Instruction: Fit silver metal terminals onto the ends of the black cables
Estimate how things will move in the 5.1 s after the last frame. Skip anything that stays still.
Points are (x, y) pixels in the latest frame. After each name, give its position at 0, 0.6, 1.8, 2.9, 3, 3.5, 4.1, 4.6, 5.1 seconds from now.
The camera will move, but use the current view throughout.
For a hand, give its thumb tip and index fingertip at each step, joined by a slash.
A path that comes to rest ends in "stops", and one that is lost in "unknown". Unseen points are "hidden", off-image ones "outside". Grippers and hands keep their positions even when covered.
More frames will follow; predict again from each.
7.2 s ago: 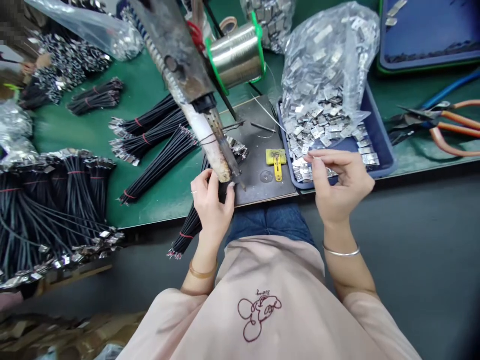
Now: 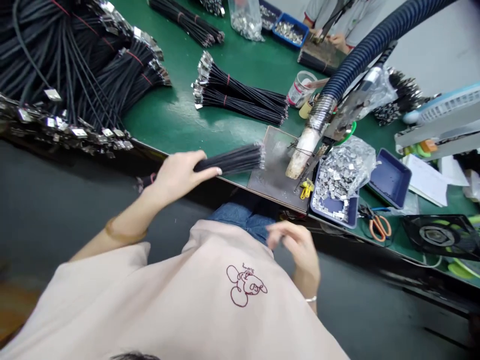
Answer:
black cable bundle with bare ends: (206, 167) (242, 220) (199, 189) (153, 191) (154, 193) (234, 199) (240, 166) (244, 171) (240, 169)
left hand: (219, 170)/(206, 169) (242, 226)/(232, 229) (206, 191)/(198, 200) (163, 193)/(172, 192) (160, 193)/(174, 188) (232, 208)/(231, 203) (249, 166)/(249, 162) (262, 175)/(264, 171) (275, 182)/(277, 181)

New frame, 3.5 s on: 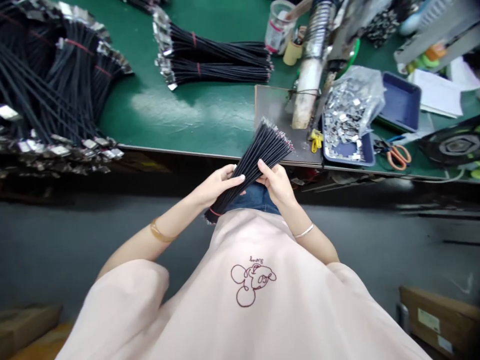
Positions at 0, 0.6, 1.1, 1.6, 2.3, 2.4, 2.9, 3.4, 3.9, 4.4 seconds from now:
black cable bundle with bare ends: (246, 172) (239, 139) (246, 141) (241, 140) stops
silver metal terminal: hidden hidden hidden hidden hidden hidden hidden (339, 151) (310, 151) (305, 153)
thin solder wire: hidden hidden hidden (357, 140) (327, 101) (326, 103) hidden hidden hidden hidden
left hand: (248, 180)/(245, 178) (250, 134)/(247, 133) (267, 138)/(267, 134) (281, 142)/(283, 141) (303, 157)/(303, 160) (300, 157)/(303, 158) (298, 158)/(300, 157) (302, 158)/(304, 159) (305, 153)/(303, 157) (300, 158)/(301, 162)
right hand: (256, 159)/(251, 166) (322, 162)/(317, 158) (343, 150)/(338, 149) (337, 167)/(331, 156) (338, 144)/(339, 146) (338, 145)/(340, 148) (339, 150)/(342, 151) (341, 152)/(345, 153) (313, 154)/(310, 156) (308, 159)/(306, 157)

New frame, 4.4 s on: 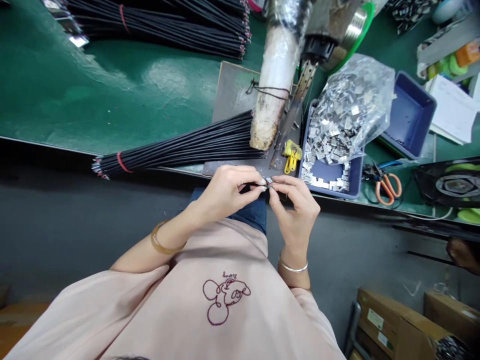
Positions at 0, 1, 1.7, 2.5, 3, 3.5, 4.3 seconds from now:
single black cable: (245, 186) (240, 177) (244, 172) (246, 168) (243, 180) (240, 190) (243, 176)
silver metal terminal: (269, 181) (276, 176) (272, 171) (272, 168) (274, 181) (273, 185) (271, 173)
left hand: (261, 186)/(261, 192) (265, 180)/(264, 185) (264, 176)/(264, 182) (264, 172)/(266, 177) (265, 183)/(262, 189) (257, 194)/(260, 197) (266, 176)/(263, 186)
right hand: (272, 190)/(267, 188) (280, 188)/(281, 189) (273, 186)/(271, 187) (273, 179)/(270, 180) (273, 186)/(273, 186) (265, 194)/(264, 190) (275, 185)/(276, 184)

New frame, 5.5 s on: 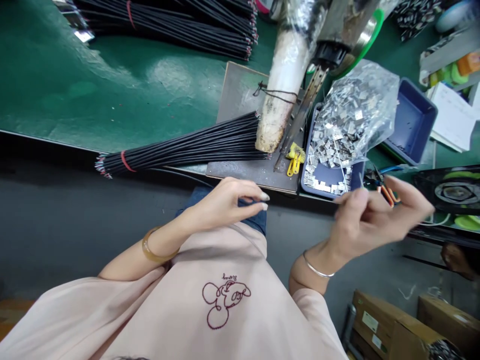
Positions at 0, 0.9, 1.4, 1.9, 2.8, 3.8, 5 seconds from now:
single black cable: hidden (254, 186) (247, 186) (248, 185) (248, 185) (252, 173) (251, 184)
silver metal terminal: hidden (306, 188) (270, 181) (277, 183) (278, 183) (277, 172) (279, 184)
left hand: (263, 201)/(267, 203) (264, 187)/(267, 192) (269, 194)/(268, 198) (268, 191)/(263, 195) (267, 192)/(263, 196) (271, 176)/(267, 182) (269, 189)/(265, 191)
right hand: (318, 194)/(321, 194) (306, 185)/(310, 193) (273, 189)/(272, 191) (293, 195)/(285, 193) (279, 194)/(280, 194) (279, 184)/(277, 184) (282, 185)/(284, 186)

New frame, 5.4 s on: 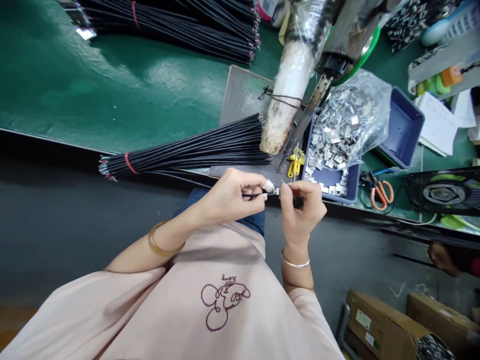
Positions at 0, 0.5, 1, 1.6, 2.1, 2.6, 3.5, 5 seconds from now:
single black cable: (251, 195) (253, 188) (252, 179) (254, 174) (255, 174) (254, 204) hidden hidden
single black cable: hidden hidden hidden hidden hidden hidden (245, 174) (257, 188)
silver metal terminal: (278, 191) (282, 182) (279, 180) (280, 172) (280, 173) (277, 206) hidden hidden
thin solder wire: hidden hidden (300, 151) hidden hidden (347, 185) hidden hidden
left hand: (266, 197)/(267, 202) (268, 188)/(273, 195) (272, 182)/(273, 188) (274, 175)/(273, 181) (275, 178)/(272, 184) (266, 206)/(267, 212) (260, 169)/(260, 176) (272, 191)/(270, 196)
right hand: (282, 185)/(285, 188) (276, 188)/(277, 189) (297, 190)/(300, 186) (281, 183)/(280, 184) (280, 182)/(280, 184) (362, 204)/(373, 195) (326, 176)/(328, 182) (280, 191)/(278, 190)

